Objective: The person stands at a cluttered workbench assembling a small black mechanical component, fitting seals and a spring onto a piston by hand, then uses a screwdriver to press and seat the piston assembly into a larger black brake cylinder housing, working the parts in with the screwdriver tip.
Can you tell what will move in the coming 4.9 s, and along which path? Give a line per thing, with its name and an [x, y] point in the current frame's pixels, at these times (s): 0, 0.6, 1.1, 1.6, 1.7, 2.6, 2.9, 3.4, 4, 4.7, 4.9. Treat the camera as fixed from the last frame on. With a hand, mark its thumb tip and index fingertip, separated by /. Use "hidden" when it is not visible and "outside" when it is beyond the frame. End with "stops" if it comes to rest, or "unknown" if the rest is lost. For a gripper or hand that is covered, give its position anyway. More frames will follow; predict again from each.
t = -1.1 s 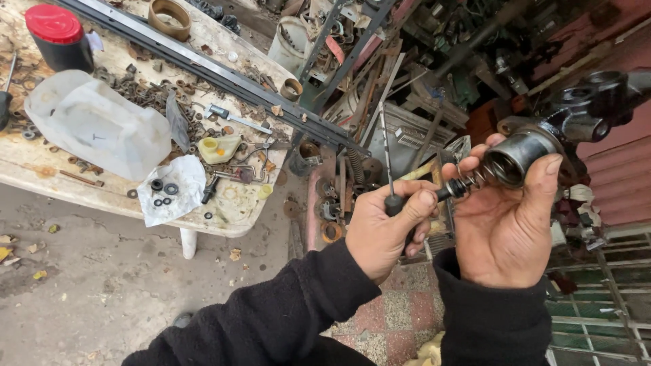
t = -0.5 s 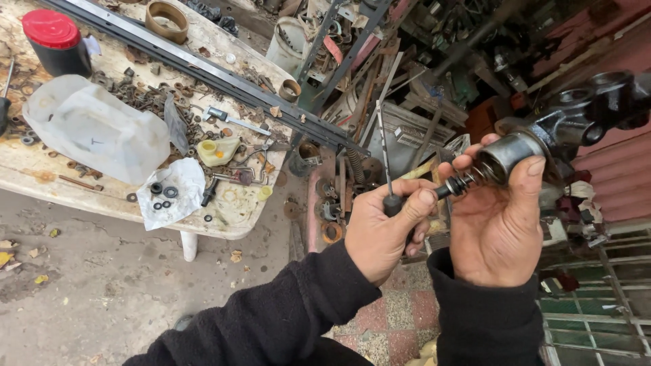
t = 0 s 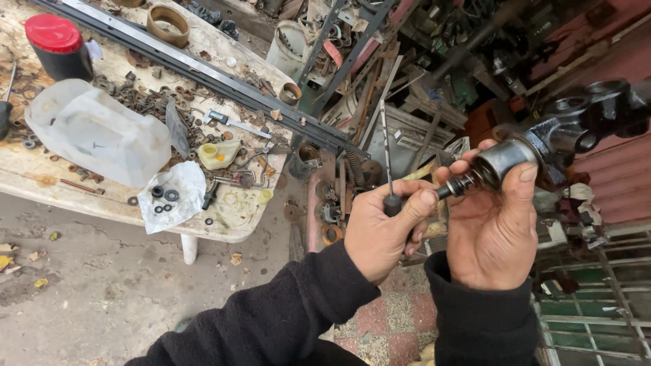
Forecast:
black brake cylinder housing: [561, 129] [558, 131] [557, 127] [559, 121] [561, 122] [561, 126] [563, 128] [558, 127] [551, 127] stops
black-handled flat screwdriver: [390, 173] [402, 166] [413, 155] [402, 153] [400, 155] [406, 161] [406, 162] [409, 163] [425, 164] [420, 161] [416, 160]
piston with spring: [457, 185] [462, 179] [467, 176] [463, 172] [463, 172] [462, 176] [464, 176] [462, 175] [455, 176] stops
left hand: [429, 195]/[438, 197] [443, 186]/[451, 188] [459, 181]/[458, 167] [465, 186]/[448, 169] [464, 189]/[450, 168] [461, 191]/[452, 173] [462, 191]/[454, 174] [455, 185]/[452, 175] [463, 188]/[453, 175] [459, 183]/[457, 186] [454, 180]/[455, 191]
right hand: [534, 173]/[491, 149] [523, 178]/[482, 152] [519, 172]/[481, 149] [520, 165]/[481, 146] [520, 165]/[482, 147] [518, 173]/[480, 150] [519, 175]/[480, 151] [515, 175]/[477, 152] [511, 175]/[471, 151] [509, 178]/[469, 153] [505, 179]/[465, 155]

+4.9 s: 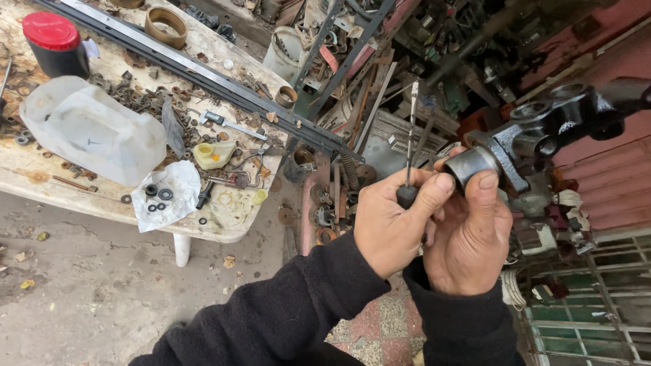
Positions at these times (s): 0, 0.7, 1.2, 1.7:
left hand: [445, 182]/[447, 193] [450, 189]/[444, 188] [453, 192]/[446, 176] [452, 197]/[443, 187]

